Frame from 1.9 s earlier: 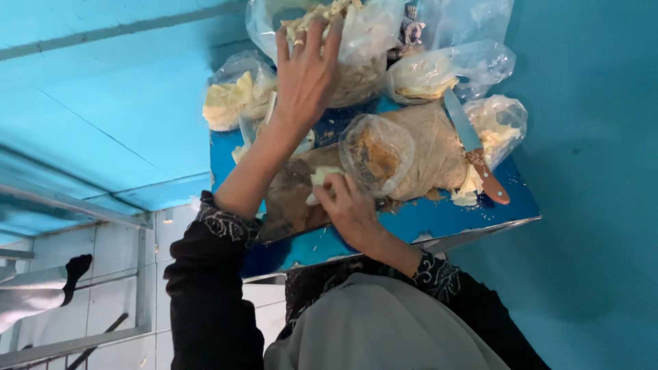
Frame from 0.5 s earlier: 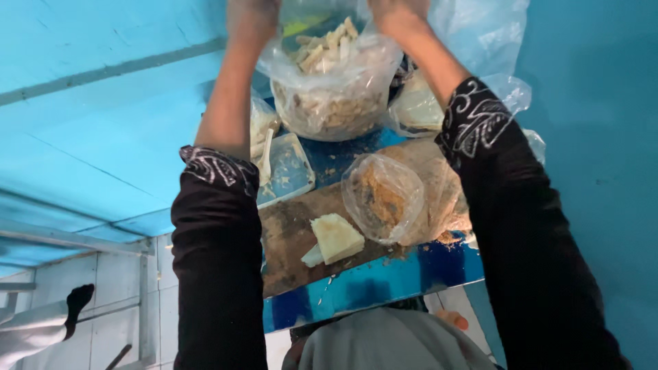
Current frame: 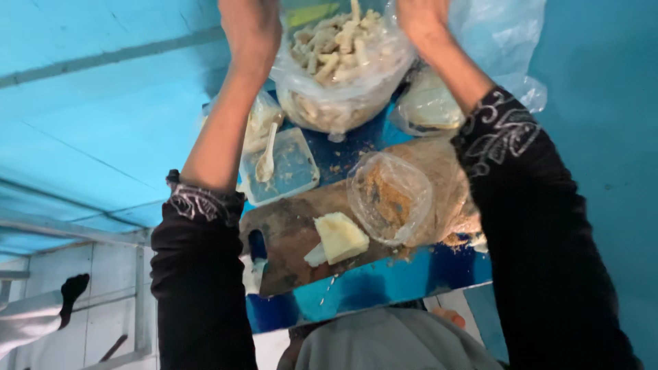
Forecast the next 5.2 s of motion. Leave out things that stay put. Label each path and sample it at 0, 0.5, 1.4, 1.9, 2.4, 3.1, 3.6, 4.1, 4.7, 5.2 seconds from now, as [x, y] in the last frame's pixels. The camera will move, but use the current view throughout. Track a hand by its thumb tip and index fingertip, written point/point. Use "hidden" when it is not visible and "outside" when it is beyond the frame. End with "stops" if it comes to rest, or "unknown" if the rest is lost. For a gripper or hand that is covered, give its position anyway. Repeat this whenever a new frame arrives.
large clear bag of rolled snacks: hidden [354, 81] [338, 64] [345, 67] [351, 71] [362, 93] [358, 94] [358, 91] [353, 101] [319, 165]

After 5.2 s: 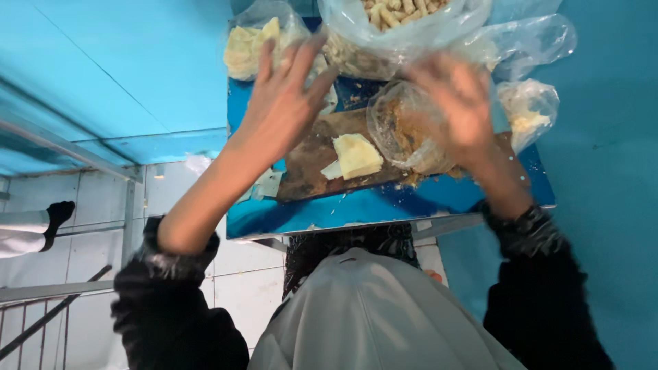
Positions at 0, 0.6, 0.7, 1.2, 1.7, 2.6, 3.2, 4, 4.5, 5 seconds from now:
stack of yellow wedge-shaped wrappers: [358, 155] [356, 153] [352, 153] [392, 126] [317, 173] [297, 180] [309, 187] [285, 194] [274, 198] [255, 201]
thin pale pastry wrapper: hidden hidden hidden hidden hidden hidden hidden hidden [335, 171] [315, 164]
left hand: [321, 101]/[332, 64] [292, 199]/[287, 190] [320, 194]/[314, 181] [360, 179]/[357, 160] [272, 176]/[265, 162] [305, 193]/[281, 167] [307, 192]/[294, 175] [280, 197]/[267, 183] [260, 200]/[252, 186] [254, 193]/[248, 176]
right hand: [402, 117]/[411, 71] [368, 152]/[370, 145] [367, 157]/[369, 147] [411, 131]/[408, 125] [337, 171]/[336, 160] [318, 197]/[313, 178] [327, 190]/[326, 185] [315, 188]/[316, 164] [353, 164]/[346, 164] [312, 186]/[311, 171]

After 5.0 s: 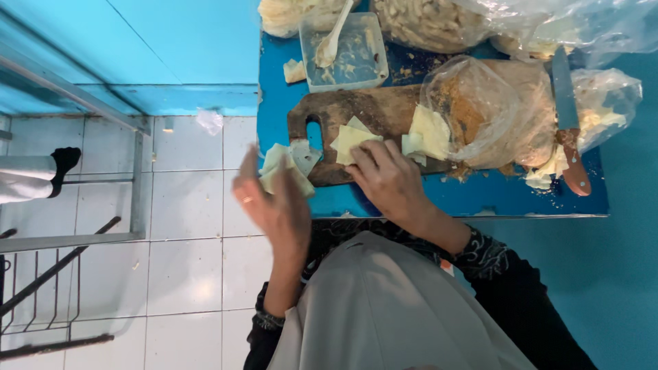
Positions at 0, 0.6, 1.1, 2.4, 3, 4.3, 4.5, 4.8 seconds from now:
thin pale pastry wrapper: [356, 145] [361, 144] [361, 144] [363, 147] [363, 149] [372, 163] [371, 163] [367, 157]
left hand: [287, 172]/[284, 153] [374, 172]/[361, 148] [374, 173]/[362, 146] [350, 176]/[353, 158] [353, 172]/[351, 158] [369, 178]/[362, 167] [359, 176]/[354, 166] [330, 168]/[326, 155]
right hand: [350, 169]/[351, 152] [380, 86]/[357, 63] [378, 85]/[361, 67] [379, 161]/[378, 129] [386, 142]/[357, 110] [386, 159]/[386, 126] [381, 160]/[383, 122] [368, 157]/[360, 138]

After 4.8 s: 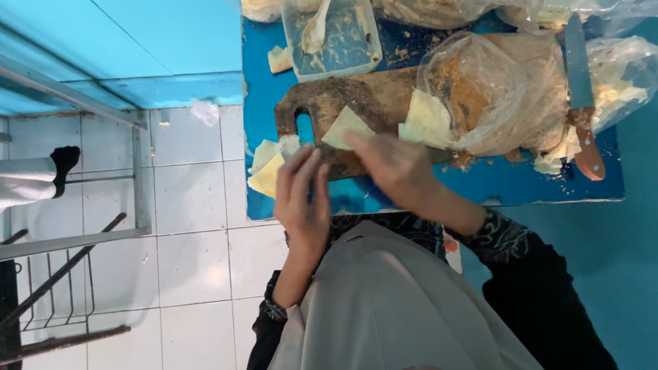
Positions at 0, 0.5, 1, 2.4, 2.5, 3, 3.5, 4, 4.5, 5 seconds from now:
thin pale pastry wrapper: [362, 150] [354, 140] [353, 141] [357, 142] [356, 141] [353, 141] [350, 139] [350, 138] stops
left hand: [322, 164]/[317, 152] [357, 170]/[349, 157] [354, 169]/[345, 159] [341, 162]/[343, 152] [341, 160]/[343, 146] [343, 157]/[339, 148] [329, 177]/[334, 155] [337, 172]/[340, 157] [348, 155]/[338, 149] [338, 153]/[335, 149]
right hand: [362, 150]/[353, 130] [464, 98]/[475, 82] [481, 126]/[480, 107] [378, 153]/[383, 141] [375, 152]/[379, 143] [365, 157]/[372, 139] [363, 160]/[361, 148] [365, 150]/[370, 139] [363, 153]/[361, 141] [361, 155]/[361, 144]

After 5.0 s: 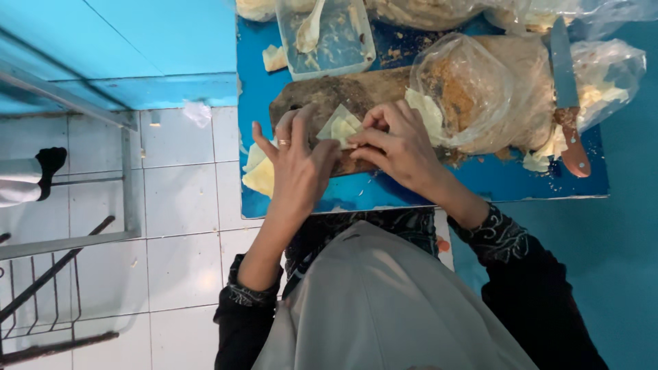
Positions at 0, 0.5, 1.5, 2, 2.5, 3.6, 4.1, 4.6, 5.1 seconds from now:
thin pale pastry wrapper: [333, 123] [333, 123] [333, 123] [333, 123] [333, 123] [333, 123] [348, 127] [347, 127] [346, 121]
thin pale pastry wrapper: [345, 132] [344, 127] [340, 110] [356, 126] hidden hidden hidden hidden hidden
left hand: [332, 151]/[330, 147] [330, 133]/[328, 124] [335, 142]/[318, 110] [333, 142]/[313, 125] [326, 135]/[312, 132] [325, 137]/[317, 137] [330, 138]/[326, 131] [332, 135]/[334, 110] [342, 134]/[337, 126]
right hand: [355, 153]/[356, 142] [348, 136]/[354, 129] [334, 92]/[351, 81] [359, 121]/[347, 110] outside [396, 119]/[403, 98] [363, 133]/[369, 120] [362, 132]/[368, 121] [359, 133]/[356, 123]

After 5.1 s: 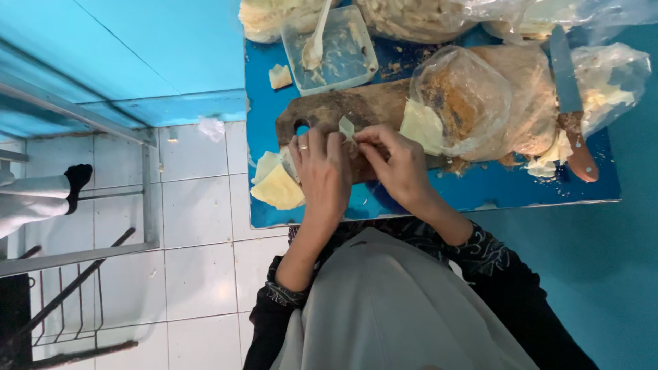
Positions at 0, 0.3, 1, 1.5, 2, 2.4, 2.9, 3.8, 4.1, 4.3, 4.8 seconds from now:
small stack of pale yellow wrappers: [422, 126] [422, 126] [422, 126] [422, 126] [422, 126] [422, 126] [422, 126] [422, 126] [422, 126] [418, 134] [431, 105]
thin pale pastry wrapper: [347, 134] [349, 132] [348, 134] [350, 137] [349, 132] [351, 127] [347, 112] [372, 133] hidden hidden hidden
left hand: [345, 146]/[340, 138] [341, 148]/[338, 137] [334, 153]/[334, 136] [341, 144]/[338, 133] [337, 136]/[333, 124] [332, 129]/[332, 116] [335, 101]/[328, 75] [348, 163]/[335, 138] [338, 159]/[324, 140] [321, 169]/[310, 153] [337, 177]/[328, 163]
right hand: [362, 144]/[359, 135] [362, 149]/[358, 140] [356, 151]/[363, 144] [359, 142]/[361, 136] [358, 136]/[362, 121] [362, 128]/[364, 120] [354, 115]/[354, 107] [382, 133]/[371, 122] outside [428, 123]/[425, 110] [454, 97]/[457, 75]

